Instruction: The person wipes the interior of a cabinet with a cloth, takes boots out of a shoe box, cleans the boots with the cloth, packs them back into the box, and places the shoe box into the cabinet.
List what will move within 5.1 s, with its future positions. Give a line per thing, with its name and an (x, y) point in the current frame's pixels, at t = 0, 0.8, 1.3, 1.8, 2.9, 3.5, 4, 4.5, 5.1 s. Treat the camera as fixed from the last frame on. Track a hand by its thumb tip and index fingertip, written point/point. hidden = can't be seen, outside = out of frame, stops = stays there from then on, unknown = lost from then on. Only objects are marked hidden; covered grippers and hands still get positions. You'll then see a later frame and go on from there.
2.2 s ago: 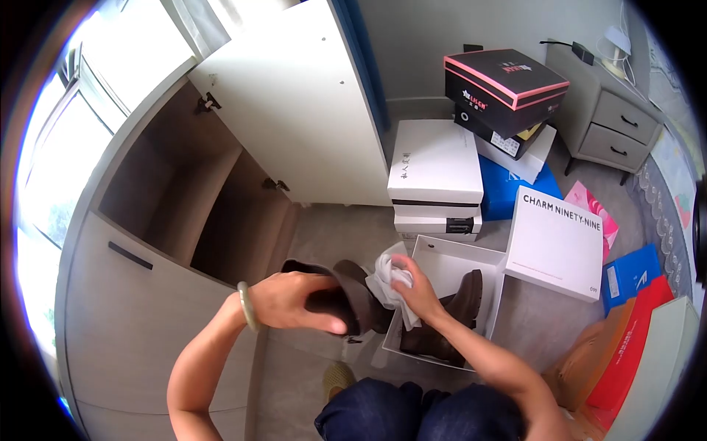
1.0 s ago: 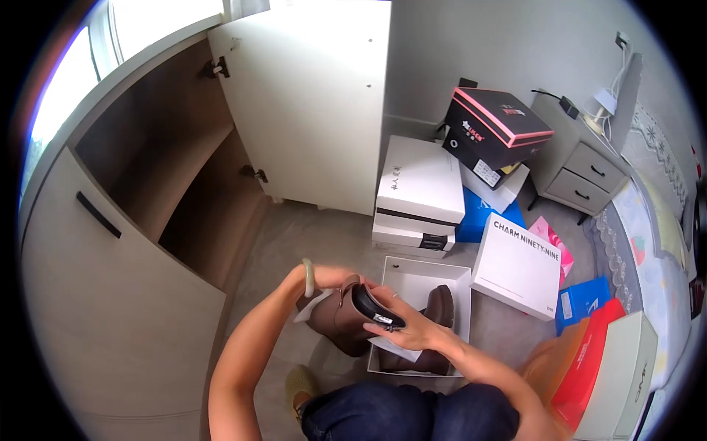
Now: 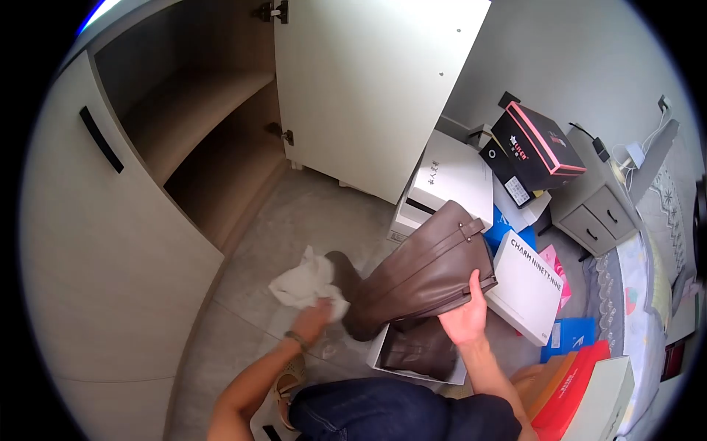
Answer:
tall brown leather boot: (414, 276) (414, 281) (398, 292) (415, 285) (416, 287) (425, 286) (446, 286) (422, 295) (422, 295)
tall brown leather boot: (420, 351) (420, 351) (420, 351) (420, 351) (420, 351) (420, 351) (420, 351) (455, 340) (526, 331)
white cloth: (306, 283) (316, 279) (329, 260) (344, 281) (346, 273) (338, 273) (358, 296) (340, 295) (373, 277)
left hand: (322, 321)/(331, 312) (334, 290)/(327, 276) (349, 279)/(348, 273) (364, 309)/(352, 297) (361, 286)/(357, 266) (362, 282)/(359, 270) (368, 335)/(374, 329) (346, 335)/(350, 326) (368, 289)/(365, 273)
right hand: (483, 269)/(451, 258) (493, 276)/(462, 263) (484, 281)/(453, 271) (485, 283)/(457, 273) (482, 285)/(452, 275) (483, 284)/(456, 273) (473, 280)/(446, 280) (402, 347)/(414, 320) (532, 298)/(516, 286)

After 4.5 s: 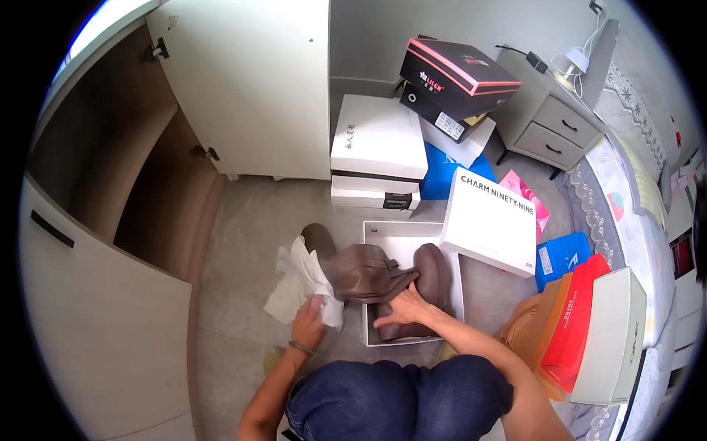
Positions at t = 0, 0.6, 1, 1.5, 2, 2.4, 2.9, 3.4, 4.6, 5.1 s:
tall brown leather boot: (420, 298) (446, 272) (458, 312) (451, 278) (434, 299) (421, 300) (427, 244) (465, 195) (486, 114) (480, 166)
white cloth: (302, 284) (299, 260) (431, 233) (341, 202) (405, 209) (429, 185) (474, 154) (545, 197) (451, 246) (526, 262)
left hand: (320, 322)/(322, 312) (296, 272)/(290, 257) (494, 297)/(514, 259) (366, 246)/(365, 222) (396, 208)/(417, 205) (433, 212)/(432, 185) (383, 243)/(383, 298) (452, 177)/(460, 167) (415, 99)/(468, 99) (422, 120)/(449, 125)
right hand: (376, 318)/(381, 288) (482, 231)/(461, 223) (481, 227)/(463, 228) (532, 212)/(521, 240) (459, 200)/(431, 178) (432, 207)/(417, 217) (506, 181)/(475, 209) (555, 202)/(538, 193) (459, 239)/(460, 227) (524, 153)/(514, 146)

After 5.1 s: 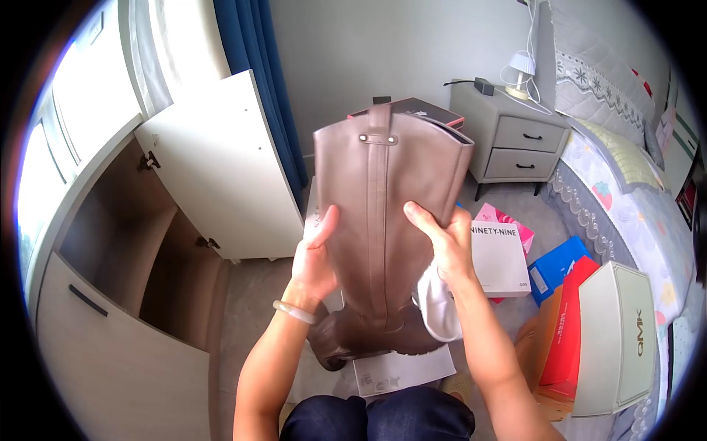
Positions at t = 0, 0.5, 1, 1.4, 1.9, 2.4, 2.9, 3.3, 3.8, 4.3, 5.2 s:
tall brown leather boot: (381, 232) (370, 252) (342, 285) (322, 315) (320, 326) (314, 324) (367, 321) (375, 319) (405, 286) (400, 268) (389, 265)
white cloth: (437, 303) (423, 274) (363, 304) (397, 297) (397, 301) (396, 320) (427, 322) (460, 305) (409, 284) (388, 278) (368, 283)
left hand: (327, 209)/(357, 203) (361, 231)/(369, 232) (295, 304)/(299, 304) (269, 324)/(271, 321) (263, 337)/(264, 335) (250, 327)/(238, 316) (366, 331)/(386, 303) (375, 305)/(385, 291) (383, 316)/(380, 312) (380, 314)/(368, 318) (373, 310)/(364, 317)
right hand: (409, 211)/(406, 205) (394, 296)/(391, 284) (328, 326)/(324, 311) (375, 303)/(371, 291) (381, 301)/(380, 295) (394, 339)/(392, 336) (436, 324)/(437, 317) (467, 317)/(472, 306) (395, 312)/(396, 306) (405, 299)/(403, 296) (391, 308)/(391, 298)

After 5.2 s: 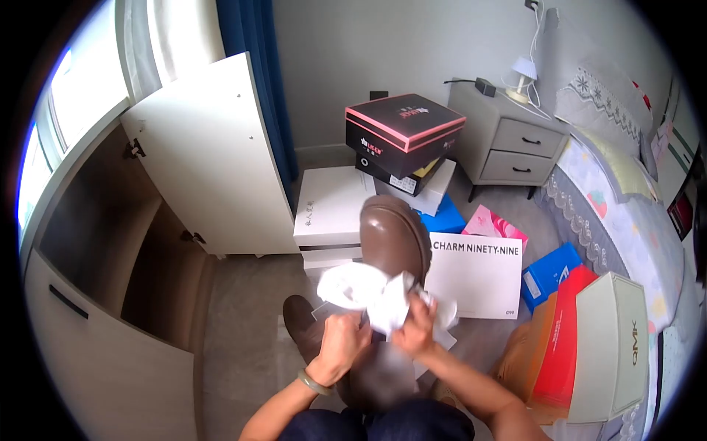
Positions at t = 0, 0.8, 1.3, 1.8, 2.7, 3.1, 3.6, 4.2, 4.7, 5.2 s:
tall brown leather boot: (389, 270) (398, 305) (362, 291) (408, 296) (460, 270) (421, 277) (387, 283) (446, 231) (425, 233) (407, 294)
white cloth: (376, 295) (434, 257) (484, 348) (452, 358) stops
left hand: (371, 317)/(361, 324) (374, 304)/(382, 314) (349, 290)/(359, 291) (410, 363)/(404, 321) (363, 351)/(365, 343) (277, 298)/(349, 295) (381, 323)/(365, 280) (405, 230)/(399, 219) (389, 221)/(380, 210) (397, 299)/(389, 252)
right hand: (390, 315)/(390, 305) (429, 285)/(412, 276) (489, 342)/(489, 343) (459, 299)/(443, 283) (521, 256)/(512, 233) (484, 263)/(473, 244) (424, 303)/(401, 295) (443, 293)/(424, 313) (442, 265)/(440, 249) (439, 271)/(443, 262)

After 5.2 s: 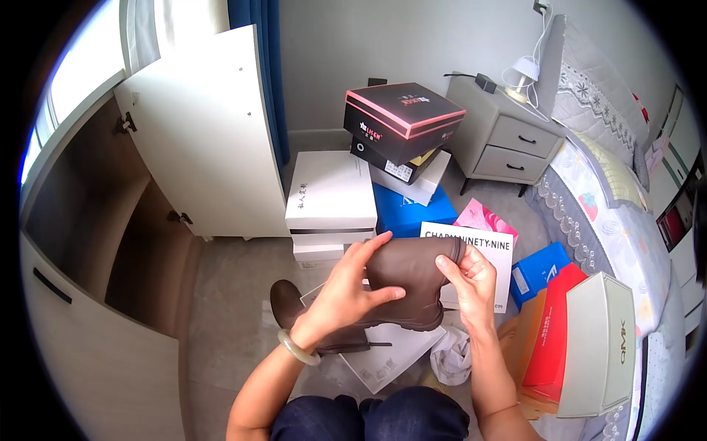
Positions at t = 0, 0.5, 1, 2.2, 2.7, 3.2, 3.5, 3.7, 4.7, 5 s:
tall brown leather boot: (326, 336) (326, 336) (326, 336) (278, 313) (277, 315) (281, 311) (278, 312) (275, 313) (281, 347) (302, 340)
tall brown leather boot: (407, 281) (422, 306) (414, 287) (364, 333) (373, 321) (372, 327) (376, 322) (377, 322) (374, 342) (374, 342)
left hand: (397, 286)/(390, 237) (412, 286)/(402, 270) (355, 310)/(351, 269) (259, 332)/(256, 327) stops
right hand: (440, 259)/(444, 250) (446, 320)/(444, 247) (443, 277)/(441, 270) (380, 363)/(357, 351) (396, 333)/(369, 326) (388, 357)/(360, 341) (389, 343)/(369, 328) (388, 349)/(372, 331) (310, 278)/(293, 259) (320, 291)/(301, 262)

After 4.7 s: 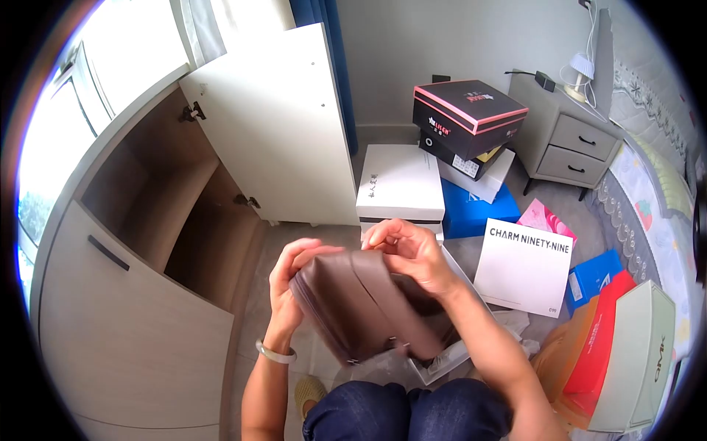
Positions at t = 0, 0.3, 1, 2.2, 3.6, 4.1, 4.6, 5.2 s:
tall brown leather boot: (359, 306) (380, 298) (397, 272) (445, 284) (420, 306) (438, 286) (421, 290) (416, 314)
left hand: (323, 272)/(321, 241) (358, 263)/(363, 231) (368, 276)/(375, 244) (446, 268)/(422, 242) (394, 250)/(414, 269) (384, 274)/(423, 258) (407, 262)/(402, 256) (414, 304)/(422, 277)
right hand: (383, 256)/(368, 238) (391, 269)/(374, 242) (398, 241)/(392, 231) (479, 254)/(471, 247) (461, 337)/(458, 327) (473, 302)/(484, 280) (477, 299)/(478, 285) (469, 315)/(464, 311)

